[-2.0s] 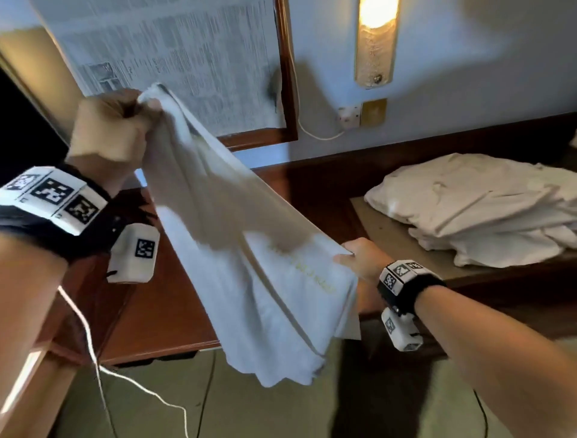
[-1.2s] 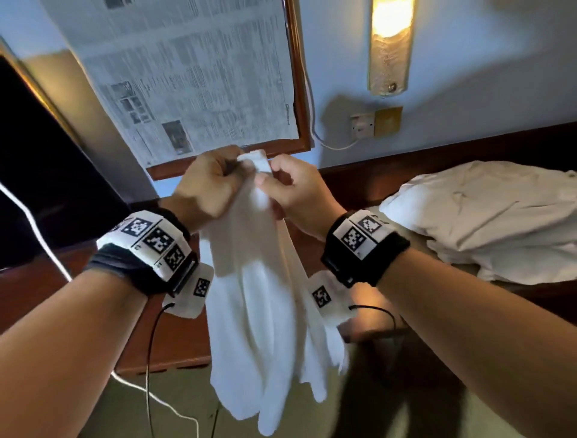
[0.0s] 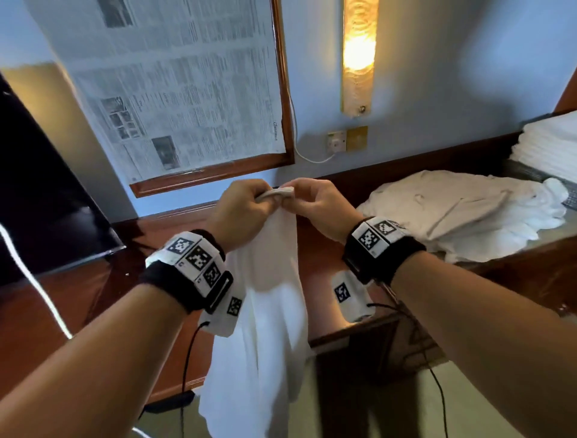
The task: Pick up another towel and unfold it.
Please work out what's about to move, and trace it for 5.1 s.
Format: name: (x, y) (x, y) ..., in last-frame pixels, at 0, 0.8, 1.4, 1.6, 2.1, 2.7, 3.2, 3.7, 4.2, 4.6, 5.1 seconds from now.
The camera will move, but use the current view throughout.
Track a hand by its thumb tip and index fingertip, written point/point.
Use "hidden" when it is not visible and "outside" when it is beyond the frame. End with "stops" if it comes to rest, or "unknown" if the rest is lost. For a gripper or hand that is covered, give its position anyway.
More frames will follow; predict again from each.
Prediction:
white towel with gold lettering: (264, 316) (308, 207) (310, 256) (301, 255) (290, 262) (300, 289) (274, 328) (267, 345) (253, 323) (254, 288) (271, 289)
left hand: (278, 195)/(268, 209) (276, 187)/(274, 191) (287, 156)/(291, 167) (274, 207)/(271, 222) (249, 296)/(246, 298) (186, 324)/(197, 314) (157, 303)/(150, 294) (93, 327)/(98, 334) (92, 311)/(114, 300) (128, 261)/(137, 256) (218, 268)/(204, 266)
right hand: (279, 200)/(279, 196) (287, 48)/(286, 58) (298, 182)/(296, 186) (292, 154)/(297, 161) (292, 150)/(293, 154) (355, 191)/(348, 186) (354, 241)/(346, 244) (412, 258)/(409, 256) (410, 237)/(403, 228) (364, 208)/(362, 199) (313, 246)/(317, 240)

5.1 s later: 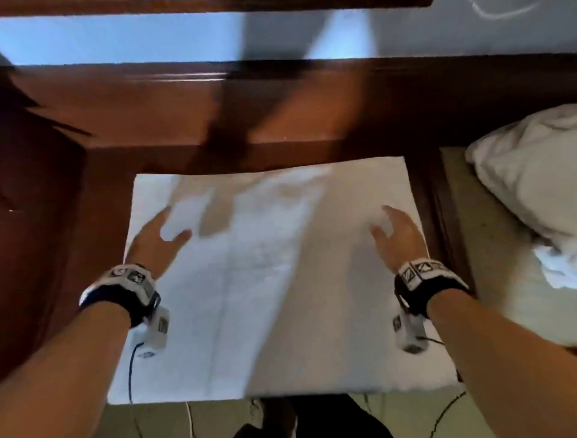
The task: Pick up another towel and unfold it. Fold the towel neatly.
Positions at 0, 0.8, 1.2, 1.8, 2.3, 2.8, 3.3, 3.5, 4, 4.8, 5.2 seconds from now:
white towel with gold lettering: (279, 280) (270, 255) (273, 258) (273, 254) (274, 260) (266, 265) (265, 283) (265, 303) (264, 273) (260, 262) (260, 262)
left hand: (193, 230)/(171, 208) (215, 284)/(197, 254) (225, 286)/(208, 253) (234, 327)/(216, 292) (224, 360)/(208, 320) (217, 407)/(213, 344) (155, 398)/(163, 396) (132, 403)/(133, 418) (127, 278)/(123, 292) (202, 318)/(193, 286) (236, 318)/(224, 285)
right hand: (374, 225)/(384, 208) (354, 282)/(368, 254) (350, 273)/(364, 245) (349, 313)/(363, 278) (357, 353)/(370, 314) (364, 393)/(360, 344) (411, 386)/(405, 379) (415, 387)/(408, 380) (414, 269)/(396, 263) (355, 299)/(367, 268) (258, 320)/(259, 285)

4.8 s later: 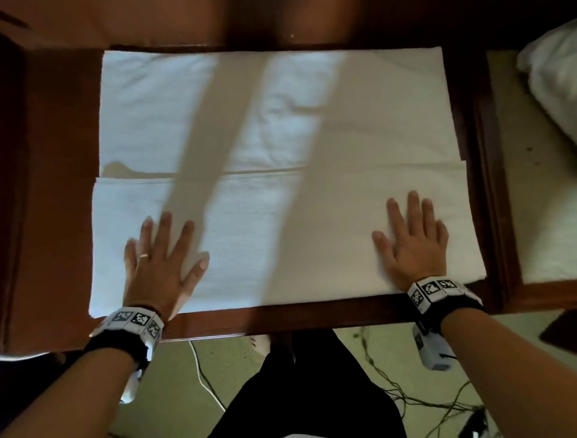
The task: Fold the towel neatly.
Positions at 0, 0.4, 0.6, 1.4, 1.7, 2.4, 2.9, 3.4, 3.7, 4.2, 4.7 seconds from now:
white towel with gold lettering: (281, 181) (281, 181) (281, 181) (281, 181) (281, 181) (281, 181) (281, 181) (294, 179) (303, 166) (294, 323) (286, 263)
left hand: (203, 260)/(189, 226) (243, 259)/(225, 224) (242, 260)/(224, 224) (197, 249)/(176, 213) (248, 276)/(234, 238) (222, 268)/(203, 263) (209, 121)/(196, 100) (198, 107)/(195, 96) (175, 66)/(171, 66) (159, 256)/(150, 252) (220, 306)/(218, 269)
right hand: (379, 235)/(393, 202) (268, 262)/(267, 223) (368, 215)/(377, 182) (317, 248)/(324, 210) (398, 280)/(410, 245) (360, 269)/(369, 264) (374, 110)/(370, 99) (380, 97)/(382, 86) (402, 57)/(406, 51) (433, 230)/(436, 220) (430, 303)/(415, 264)

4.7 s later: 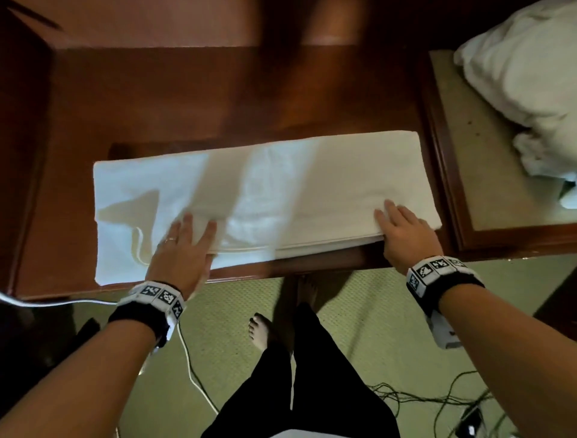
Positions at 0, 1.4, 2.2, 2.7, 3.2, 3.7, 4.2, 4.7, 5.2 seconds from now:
white towel with gold lettering: (266, 200) (261, 201) (261, 201) (260, 202) (365, 98) (333, 144) (338, 149) (333, 163) (333, 163)
left hand: (210, 254)/(209, 222) (212, 246)/(201, 215) (244, 224)/(225, 195) (241, 209)/(222, 185) (256, 195)/(246, 193) (247, 171)/(245, 160) (274, 179)/(280, 173) (258, 233)/(267, 207) (294, 179)/(304, 152)
right hand: (394, 247)/(381, 216) (298, 221)/(293, 200) (357, 199)/(368, 174) (398, 192)/(408, 193) outside (325, 217)/(321, 193) (374, 225)/(368, 208) (362, 262)/(365, 247) (337, 205)/(355, 180)

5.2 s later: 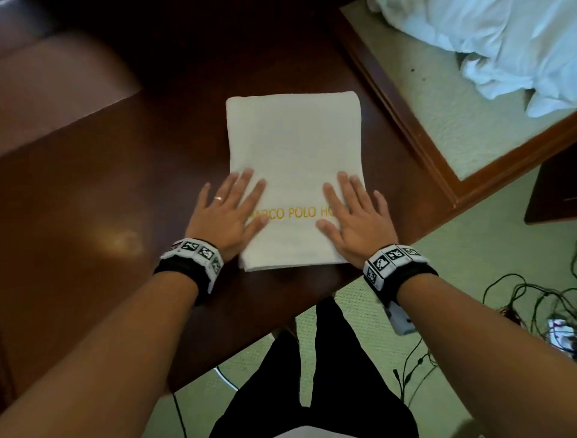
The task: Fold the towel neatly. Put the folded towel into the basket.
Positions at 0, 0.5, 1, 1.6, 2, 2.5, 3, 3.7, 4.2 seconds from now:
white towel with gold lettering: (296, 179) (296, 179) (298, 177) (355, 170) outside outside outside outside outside
left hand: (266, 216)/(263, 181) (281, 153)/(274, 120) (264, 193)/(234, 193) (318, 154)/(298, 155) outside outside outside outside outside
right hand: (321, 221)/(327, 186) (310, 146)/(311, 116) (338, 185)/(356, 182) (402, 158)/(420, 160) outside outside outside outside outside

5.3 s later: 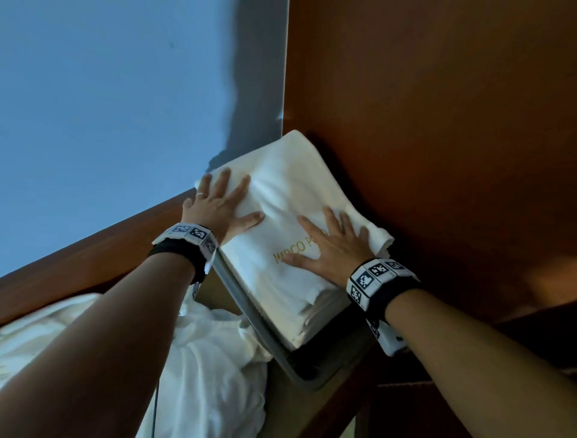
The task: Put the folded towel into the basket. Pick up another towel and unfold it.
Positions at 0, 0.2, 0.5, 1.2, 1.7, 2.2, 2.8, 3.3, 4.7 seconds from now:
white towel with gold lettering: (203, 370) (203, 370) (203, 370) (203, 370) (106, 406) (61, 420) outside hidden hidden
left hand: (262, 213)/(247, 175) (259, 224)/(245, 179) (190, 271)/(187, 234) outside outside outside unknown
right hand: (286, 258)/(302, 217) (287, 266)/(304, 221) (301, 287)/(330, 245) outside outside/(60, 383) outside unknown

